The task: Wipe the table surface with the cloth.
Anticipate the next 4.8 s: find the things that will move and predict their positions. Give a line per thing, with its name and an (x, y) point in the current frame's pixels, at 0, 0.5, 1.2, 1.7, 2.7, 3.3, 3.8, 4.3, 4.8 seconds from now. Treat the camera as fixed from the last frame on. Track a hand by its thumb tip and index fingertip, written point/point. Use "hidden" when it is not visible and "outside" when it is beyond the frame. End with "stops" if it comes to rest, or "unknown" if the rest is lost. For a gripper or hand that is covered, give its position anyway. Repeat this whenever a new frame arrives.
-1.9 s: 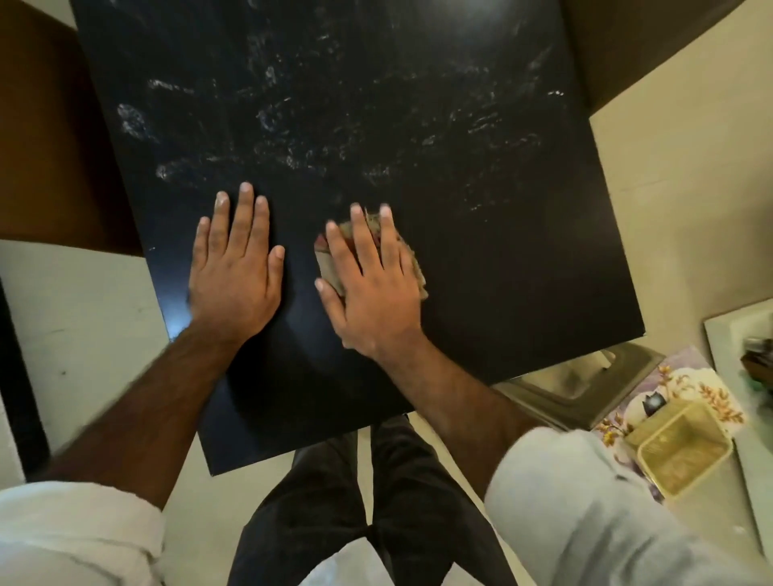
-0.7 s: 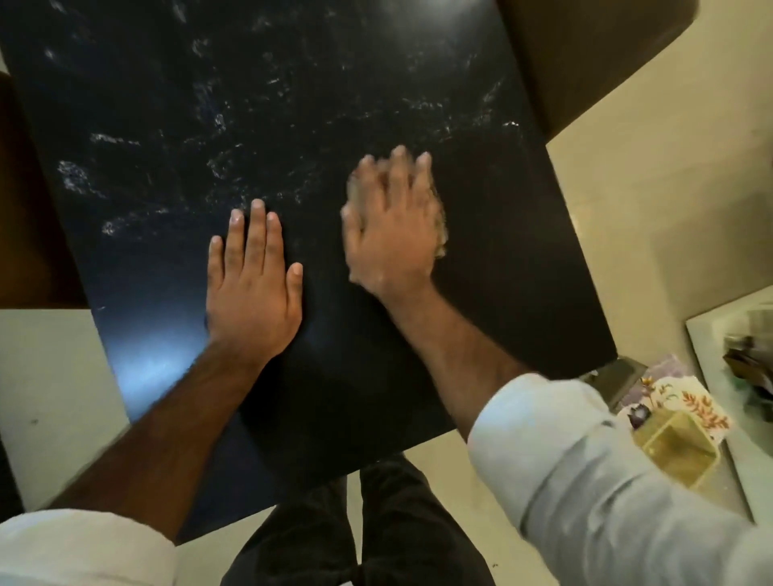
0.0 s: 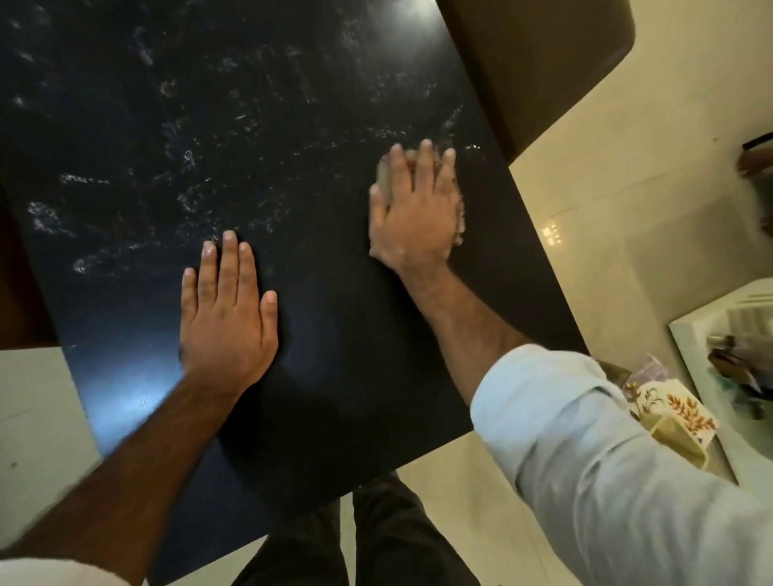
folded brown cloth with red stripe: (419, 201) (426, 200) (281, 228) (219, 262) (123, 288) (152, 265) (242, 149) (201, 138) (335, 167)
left hand: (267, 289)/(234, 244) (224, 292)/(182, 250) (162, 331)/(116, 286) (252, 263)/(201, 208) (158, 269)/(129, 221) (183, 254)/(159, 203) (276, 128)/(250, 81) (228, 108)/(192, 70) (324, 122)/(295, 70)
right hand: (374, 188)/(400, 150) (385, 177)/(417, 143) (229, 214)/(264, 174) (333, 209)/(337, 178) (335, 213)/(340, 189) (332, 212)/(338, 189) (341, 210)/(354, 177) (347, 210)/(373, 174) (364, 187)/(385, 157)

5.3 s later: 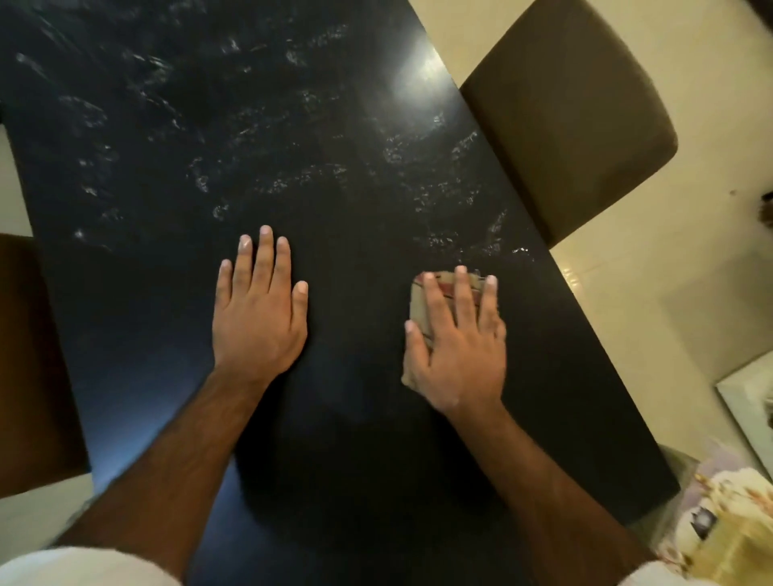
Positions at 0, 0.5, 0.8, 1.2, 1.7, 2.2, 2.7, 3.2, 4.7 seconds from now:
folded brown cloth with red stripe: (452, 329) (444, 287) (472, 209) (502, 294) (362, 267) (291, 248) (287, 315) (136, 438) outside
left hand: (297, 281)/(273, 238) (300, 279)/(275, 236) (301, 279)/(275, 237) (299, 278)/(274, 237) (292, 281)/(269, 236) (187, 359)/(148, 315) (128, 407)/(81, 353) (144, 493)/(99, 395) outside
right hand: (411, 323)/(434, 273) (408, 282)/(427, 236) (437, 192)/(467, 160) (466, 278)/(498, 238) (318, 268)/(335, 221) (244, 247)/(271, 201) (241, 305)/(278, 260) (123, 410)/(133, 350) outside

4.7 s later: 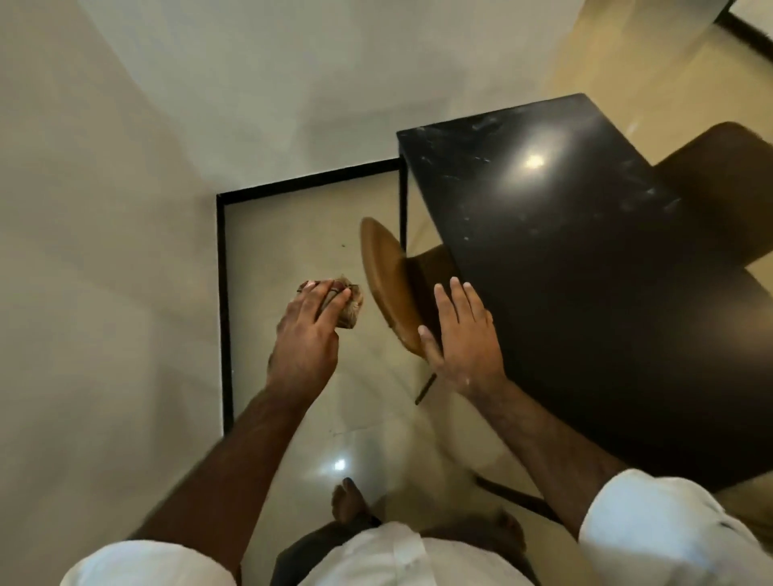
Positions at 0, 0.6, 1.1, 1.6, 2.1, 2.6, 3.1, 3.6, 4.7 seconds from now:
folded brown cloth with red stripe: (331, 303) (228, 192) (276, 112) (410, 96) (476, 152) (491, 231) (474, 222) (487, 204) (532, 196)
left hand: (321, 335)/(338, 288) (222, 217)/(234, 180) (271, 131)/(286, 107) (396, 105)/(421, 95) (448, 155)/(496, 137) (503, 180)/(533, 182) (507, 189)/(537, 184) (510, 183)/(538, 183) (519, 165)/(546, 162)
right hand: (421, 325)/(441, 285) (303, 190)/(331, 156) (322, 118)/(352, 100) (405, 110)/(437, 114) (472, 157)/(488, 162) (505, 232)/(516, 251) (479, 211)/(501, 227) (492, 192)/(517, 205) (533, 179)/(555, 194)

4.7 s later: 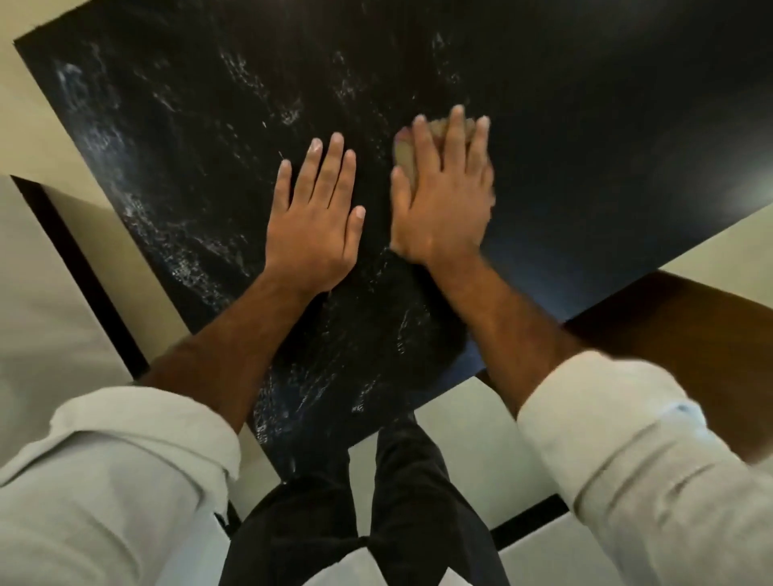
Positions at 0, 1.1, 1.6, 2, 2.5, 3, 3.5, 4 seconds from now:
folded brown cloth with red stripe: (442, 172) (488, 192) (500, 166) (418, 123) (419, 16) (445, 34) (447, 177) (402, 314)
left hand: (356, 203)/(342, 144) (353, 197)/(339, 138) (312, 150)/(291, 93) (312, 153)/(292, 96) (310, 154)/(291, 97) (310, 154)/(289, 95) (305, 155)/(288, 98) (306, 159)/(288, 101)
right hand: (399, 170)/(426, 123) (460, 165)/(500, 129) (469, 144)/(506, 105) (380, 106)/(404, 58) outside outside (410, 161)/(439, 114) (360, 317)/(380, 261)

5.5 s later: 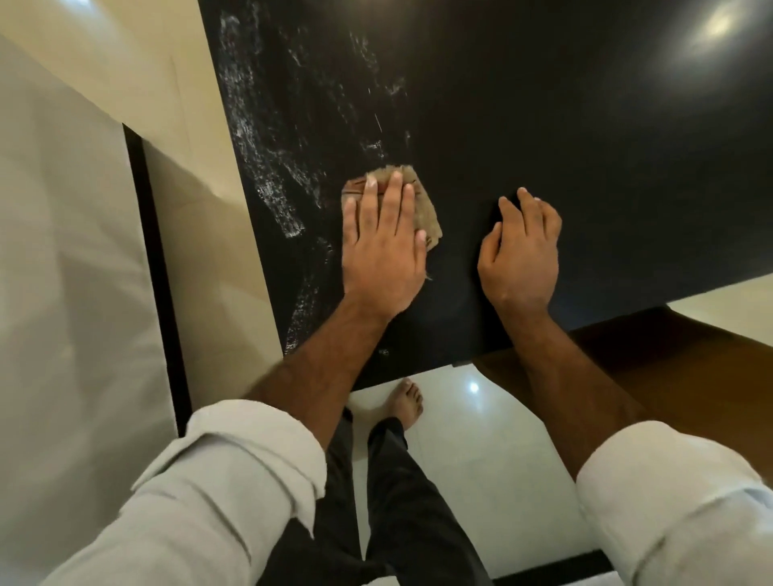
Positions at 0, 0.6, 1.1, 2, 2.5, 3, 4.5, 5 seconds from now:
folded brown cloth with red stripe: (391, 217) (352, 227) (282, 300) (357, 176) (336, 92) (374, 169) (428, 99) (469, 23)
left hand: (419, 231)/(402, 182) (382, 238)/(359, 188) (306, 312)/(280, 266) (386, 191)/(368, 137) (359, 107)/(351, 57) (390, 195)/(400, 141) (385, 34)/outside (383, 41)/(387, 0)
right hand: (504, 225)/(514, 203) (506, 227)/(512, 204) (506, 223)/(510, 201) (507, 229)/(512, 208) (506, 224)/(511, 205) (468, 171)/(486, 144) (386, 76)/(435, 54) outside

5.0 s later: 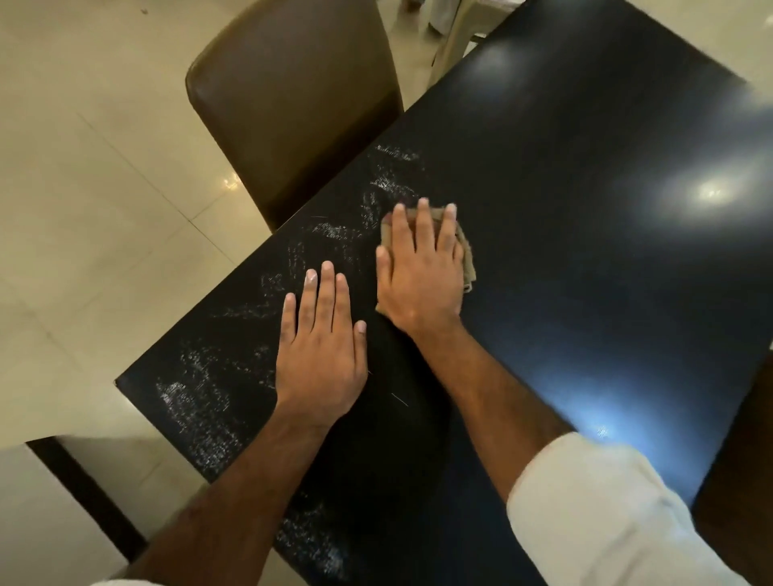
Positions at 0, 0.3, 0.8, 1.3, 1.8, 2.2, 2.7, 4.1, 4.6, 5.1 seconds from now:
folded brown cloth with red stripe: (425, 255) (480, 232) (469, 209) (439, 242) (416, 286) (446, 295) (445, 446) (333, 529) (336, 429) (276, 339)
left hand: (357, 320)/(333, 275) (357, 317)/(334, 273) (359, 321)/(336, 278) (358, 319)/(334, 277) (357, 321)/(334, 274) (355, 316)/(333, 271) (463, 439)/(419, 380) (368, 538)/(328, 484) (365, 441)/(330, 388) (308, 343)/(268, 298)
right hand: (387, 249)/(409, 211) (446, 215)/(468, 185) (439, 187)/(469, 160) (400, 233)/(418, 198) (377, 289)/(389, 246) (405, 288)/(425, 248) (516, 371)/(513, 323) (394, 366)/(403, 311) stops

